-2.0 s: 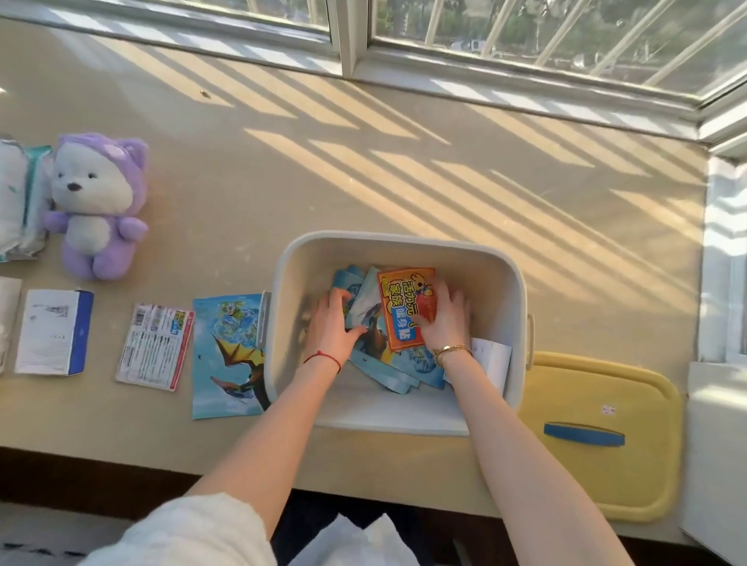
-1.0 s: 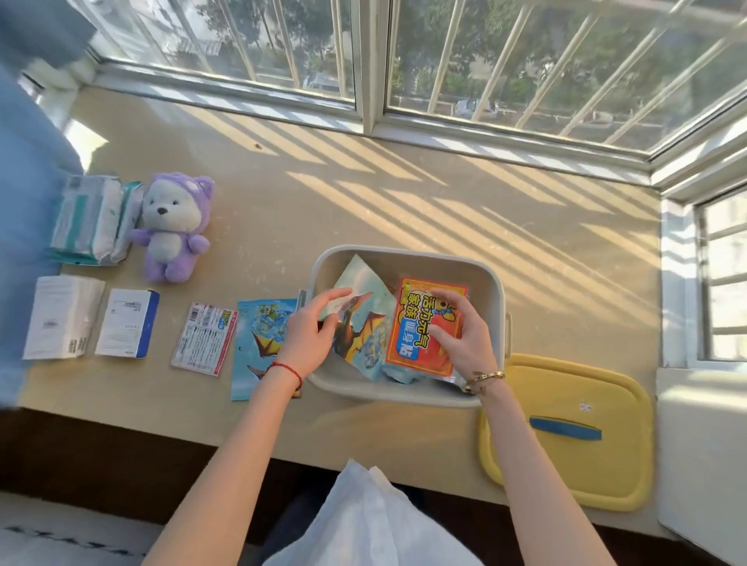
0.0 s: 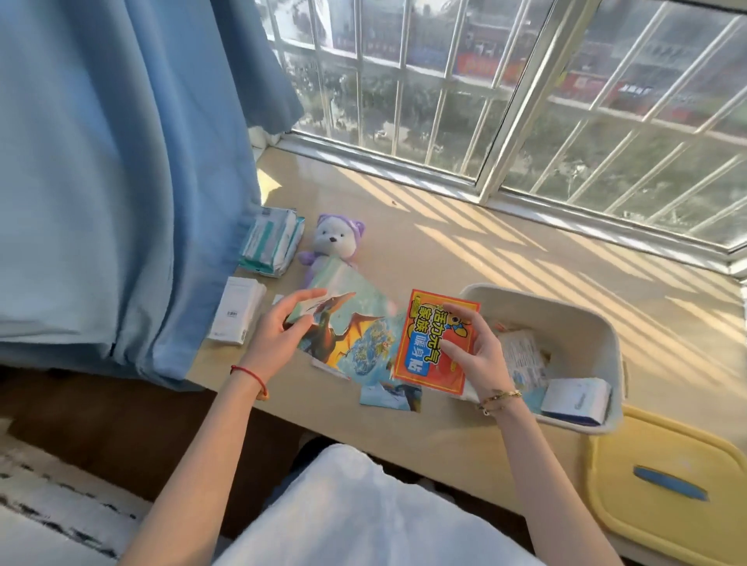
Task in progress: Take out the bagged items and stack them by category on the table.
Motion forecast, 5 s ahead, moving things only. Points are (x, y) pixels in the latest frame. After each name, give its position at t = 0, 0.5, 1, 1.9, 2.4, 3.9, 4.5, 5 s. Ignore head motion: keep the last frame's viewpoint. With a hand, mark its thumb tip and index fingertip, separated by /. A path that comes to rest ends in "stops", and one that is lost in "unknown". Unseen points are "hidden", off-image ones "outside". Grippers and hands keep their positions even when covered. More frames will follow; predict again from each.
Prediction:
blue dragon-print pouch: (348, 327) (316, 338) (378, 365) (396, 353) stops
orange heat patch packet: (437, 341) (402, 364) (426, 373) (351, 342) (339, 342) stops
left hand: (312, 315)/(326, 292) (299, 314)/(316, 303) (372, 339)/(388, 336) (285, 314)/(296, 304) (265, 321)/(273, 310) (494, 356)/(499, 335) (490, 349)/(495, 326) (483, 350)/(489, 327)
right hand: (441, 342)/(445, 311) (403, 365)/(417, 339) (428, 371)/(442, 351) (353, 343)/(356, 321) (344, 344)/(345, 322) (563, 370)/(569, 349) (524, 360)/(532, 340) (527, 363)/(529, 347)

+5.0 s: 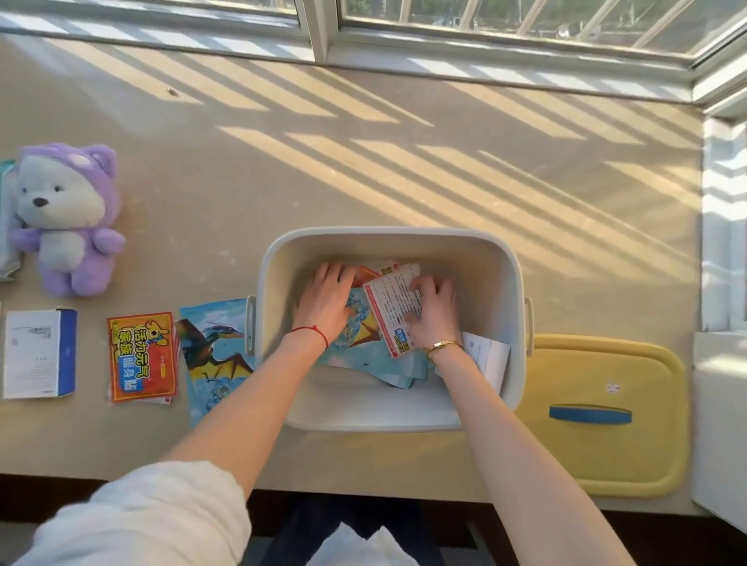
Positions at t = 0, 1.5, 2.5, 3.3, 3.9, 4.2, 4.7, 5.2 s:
blue dragon-print pouch: (357, 323) (176, 513) outside (205, 374) (223, 364) stops
orange heat patch packet: (396, 309) (362, 455) (24, 470) (232, 428) (126, 382) (124, 357) (138, 362) (138, 362)
left hand: (350, 310)/(353, 275) (112, 535)/(115, 485) outside (178, 392)/(185, 365) outside outside outside outside
right hand: (413, 314)/(413, 290) (391, 463)/(386, 412) (17, 490)/(15, 444) (232, 446)/(251, 409) (131, 389)/(122, 356) (130, 361)/(114, 335) (108, 390)/(115, 358) (164, 534)/(176, 491)

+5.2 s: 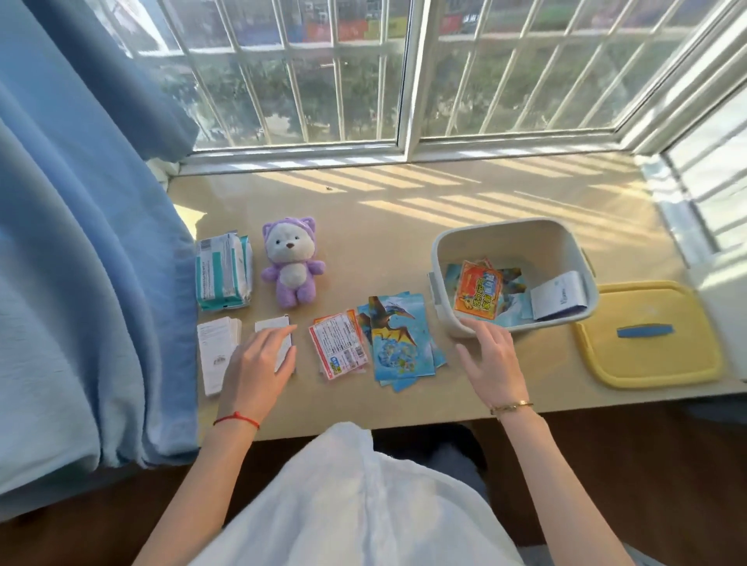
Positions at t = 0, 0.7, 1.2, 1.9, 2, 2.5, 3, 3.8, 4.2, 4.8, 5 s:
orange heat patch packet: (479, 289) (479, 289) (479, 289) (483, 294) (486, 296) (482, 286) (486, 275) (467, 327) (358, 334) (321, 348) (332, 346)
blue dragon-print pouch: (509, 301) (509, 301) (509, 301) (509, 301) (510, 310) (516, 297) (550, 256) (558, 271) (447, 287) (399, 334) (399, 333)
left hand: (289, 352)/(291, 331) (483, 316)/(481, 296) (487, 277)/(480, 262) (474, 302)/(465, 284) (474, 304)/(469, 286) (463, 290)/(475, 282) (479, 281)/(483, 261) (459, 334)/(459, 311) (348, 341)/(348, 318) (311, 349)/(314, 333) (323, 347)/(324, 333)
right hand: (459, 349)/(462, 322) (596, 299)/(588, 277) (536, 275)/(528, 261) (509, 290)/(502, 278) (509, 290)/(504, 279) (522, 277)/(506, 277) (568, 272)/(556, 253) (588, 291)/(569, 252) (488, 307)/(460, 269) (419, 355)/(403, 322) (424, 351)/(411, 322)

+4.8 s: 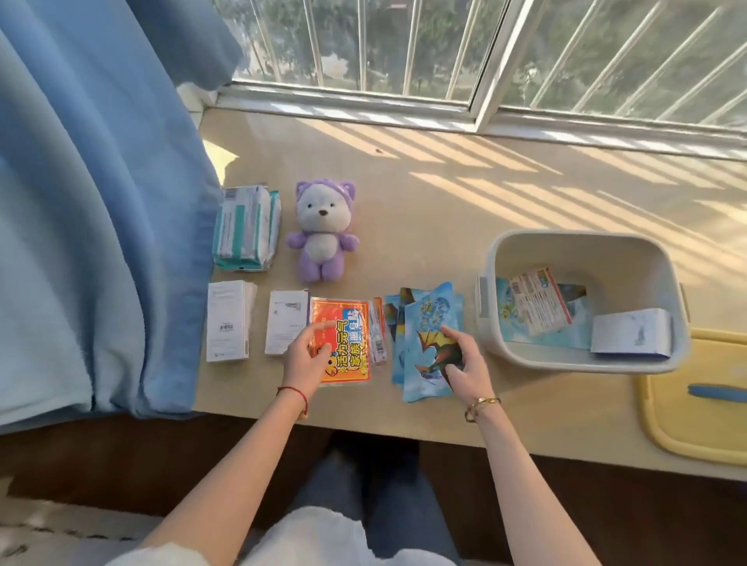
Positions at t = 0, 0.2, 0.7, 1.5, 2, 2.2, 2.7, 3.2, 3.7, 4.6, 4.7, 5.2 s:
orange heat patch packet: (340, 341) (351, 337) (362, 329) stops
orange heat patch packet: (540, 300) (540, 300) (540, 300) (540, 300) (540, 300) (540, 300) (540, 300) (540, 300) (530, 306) (581, 296) (591, 300) (658, 305)
blue dragon-print pouch: (558, 327) (558, 327) (558, 327) (558, 327) (558, 327) (558, 327) (558, 327) (558, 327) (558, 327) (549, 313) (555, 313) (610, 295)
left hand: (328, 341)/(335, 323) (342, 338)/(346, 321) (352, 331)/(357, 316) (328, 345)/(331, 323) (471, 346)/(471, 320) (535, 361)/(535, 335) (552, 295)/(553, 275) (508, 294)/(510, 278) (501, 298)/(505, 283) (533, 292)/(539, 285) (537, 293)/(554, 282) (574, 308)/(605, 288)
right hand: (451, 373)/(441, 330) (457, 366)/(447, 329) (457, 359)/(448, 325) (515, 370)/(519, 345) (672, 360)/(675, 335) (710, 356)/(706, 331) (617, 299)/(612, 283) (555, 297)/(550, 283) (551, 300)/(545, 289) (617, 283)/(593, 278) (628, 287)/(607, 276) (711, 303)/(707, 280)

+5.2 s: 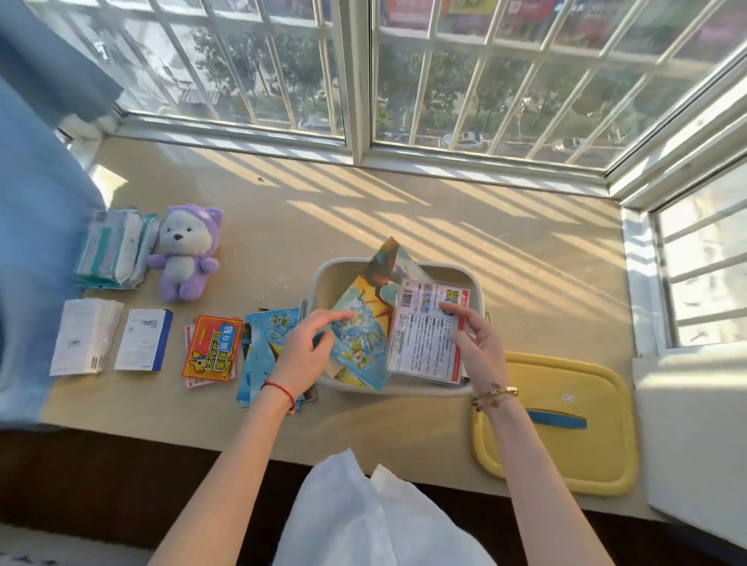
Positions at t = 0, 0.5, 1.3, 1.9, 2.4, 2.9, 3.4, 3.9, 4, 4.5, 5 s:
orange heat patch packet: (428, 331) (390, 343) (241, 358) (283, 352) (241, 339) (203, 346) (214, 348) stops
blue dragon-print pouch: (368, 321) (295, 318) (164, 328) (267, 343) (280, 342) stops
left hand: (330, 332)/(354, 314) (239, 372)/(251, 342) (102, 379)/(112, 347) (244, 376)/(252, 353) (198, 360)/(203, 344) (105, 352)/(111, 337) (74, 351)/(82, 332) (123, 363)/(133, 339) (151, 364)/(161, 339) (298, 373)/(302, 349) (325, 353)/(325, 331)
right hand: (450, 331)/(440, 309) (413, 346)/(404, 317) (251, 367)/(252, 339) (290, 356)/(290, 337) (247, 338)/(244, 320) (211, 347)/(203, 329) (207, 353)/(211, 328) (302, 402)/(312, 371) (336, 403)/(346, 370) (444, 356)/(442, 332) (443, 337)/(444, 332)

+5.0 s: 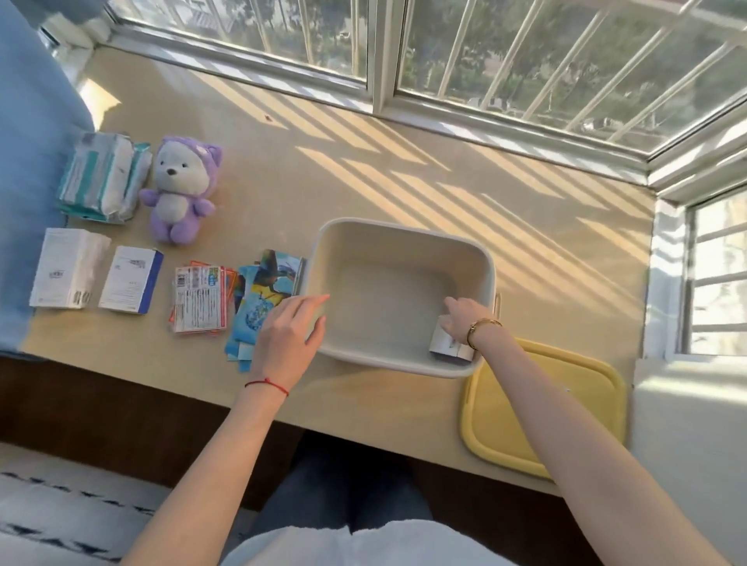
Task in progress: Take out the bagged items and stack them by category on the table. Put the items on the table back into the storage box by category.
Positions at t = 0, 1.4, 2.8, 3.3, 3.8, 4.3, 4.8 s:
white and blue box: (451, 340) (351, 330) (112, 269) (119, 273) stops
left hand: (320, 320)/(323, 296) (187, 369)/(189, 344) outside outside outside (180, 303)/(188, 284) (235, 330)/(235, 309)
right hand: (447, 315)/(449, 310) (354, 348)/(363, 317) (105, 287)/(109, 260) (108, 282)/(113, 252) (193, 323)/(220, 314) (270, 326)/(297, 314) (282, 325)/(311, 315)

